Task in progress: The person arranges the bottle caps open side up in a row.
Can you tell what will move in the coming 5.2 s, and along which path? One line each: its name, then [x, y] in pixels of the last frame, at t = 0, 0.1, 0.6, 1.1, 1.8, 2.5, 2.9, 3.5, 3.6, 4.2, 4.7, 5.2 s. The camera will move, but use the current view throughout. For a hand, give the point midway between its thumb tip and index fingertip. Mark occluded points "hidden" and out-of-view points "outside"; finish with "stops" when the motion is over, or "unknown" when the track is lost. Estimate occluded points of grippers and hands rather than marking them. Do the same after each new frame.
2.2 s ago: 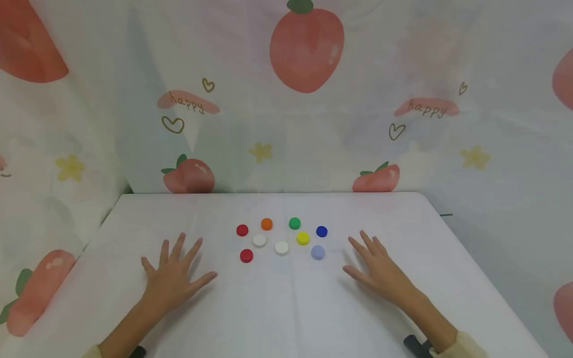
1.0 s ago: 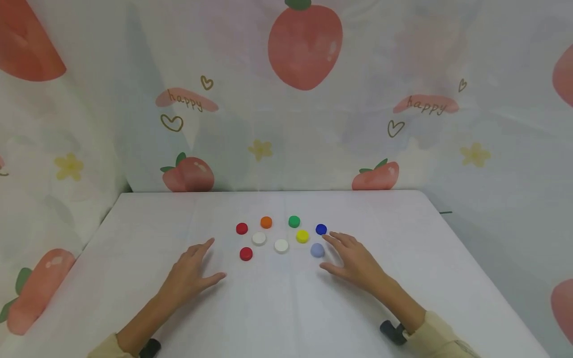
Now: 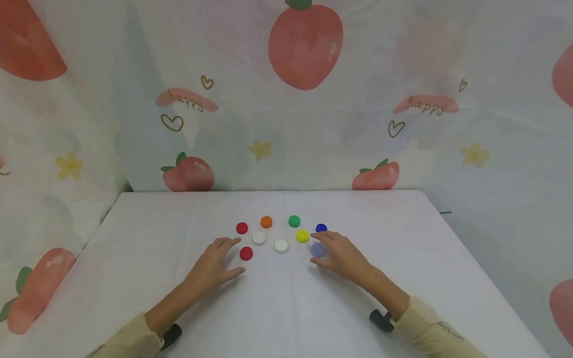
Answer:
left hand: [253, 254] [255, 253] [265, 249] [276, 243] [286, 241] stops
right hand: [321, 248] [320, 248] [313, 246] [304, 245] [297, 243] stops

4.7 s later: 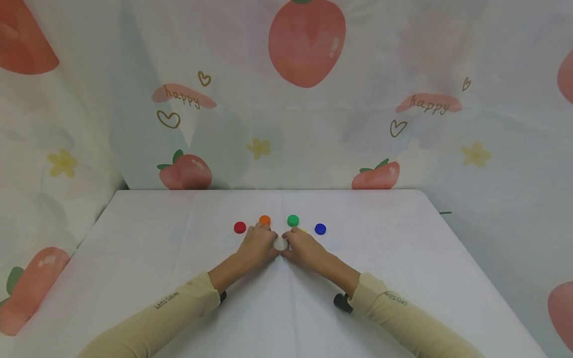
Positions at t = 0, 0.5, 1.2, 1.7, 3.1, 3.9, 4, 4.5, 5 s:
white bottle cap: [280, 244] [280, 242] [276, 243] [270, 243] [255, 245] [246, 249] [246, 249] [241, 252] [239, 258]
left hand: [289, 245] [288, 243] [284, 244] [278, 244] [262, 245] [254, 250] [255, 251] [253, 252] [249, 257]
right hand: [292, 246] [293, 245] [288, 244] [283, 244] [268, 245] [261, 248] [261, 249] [258, 252] [253, 253]

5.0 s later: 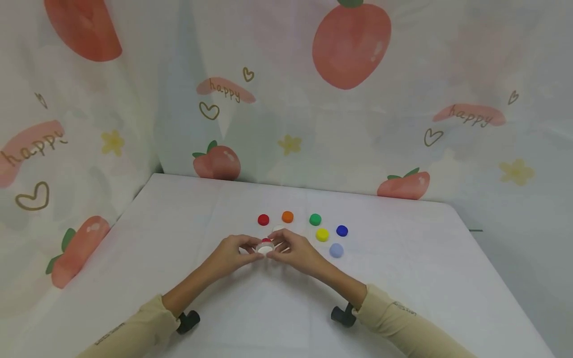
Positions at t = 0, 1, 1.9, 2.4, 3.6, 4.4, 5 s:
white bottle cap: [265, 249] [253, 265] [249, 268] stops
left hand: [274, 249] [262, 265] [257, 267] [257, 269] [254, 255] [267, 245] [272, 244]
right hand: [278, 245] [266, 267] [261, 269] [261, 269] [285, 254] [282, 247] [281, 247]

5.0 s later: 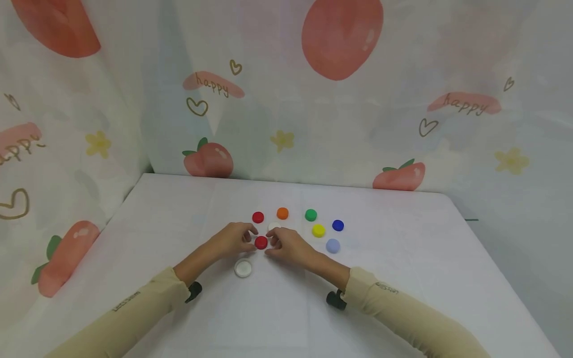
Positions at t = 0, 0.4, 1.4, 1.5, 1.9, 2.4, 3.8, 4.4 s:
left hand: [267, 242] [269, 242] [270, 243] [270, 243] [271, 243] [271, 240] [277, 249] [276, 246]

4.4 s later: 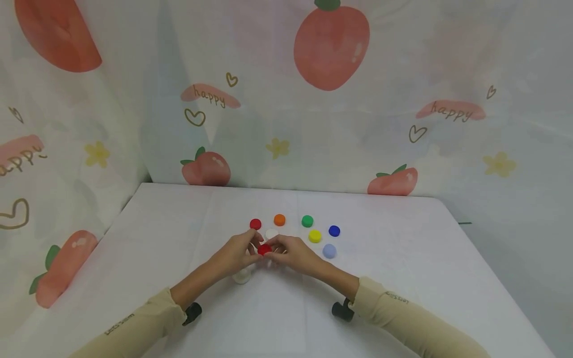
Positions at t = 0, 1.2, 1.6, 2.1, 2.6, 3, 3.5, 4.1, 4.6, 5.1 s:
red bottle cap: [264, 250] [263, 266] [263, 269] stops
left hand: [273, 251] [272, 268] [273, 271] [273, 271] [273, 266] [271, 249] [273, 241] [273, 238] stops
right hand: [276, 251] [275, 268] [275, 272] [275, 273] [276, 269] [281, 256] [289, 240] [288, 236] stops

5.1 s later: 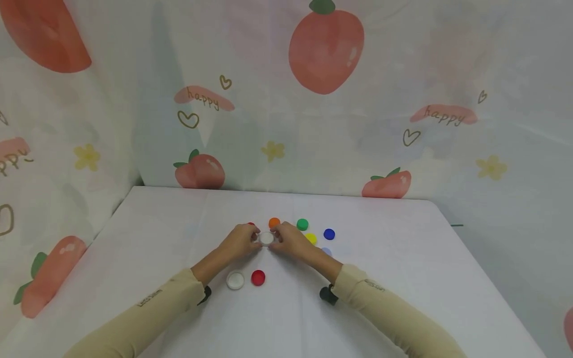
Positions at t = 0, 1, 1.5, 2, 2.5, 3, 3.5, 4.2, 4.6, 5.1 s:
white bottle cap: [266, 239] [268, 239] [268, 240] [272, 246] [275, 247] [277, 251] [278, 256] [282, 258] [281, 263] [281, 273]
left hand: [271, 239] [274, 240] [274, 242] [279, 247] [283, 246] [287, 253] [290, 257] [292, 258] [291, 262] [290, 272]
right hand: [281, 238] [280, 240] [280, 242] [284, 248] [287, 249] [291, 250] [294, 254] [294, 260] [293, 265] [292, 274]

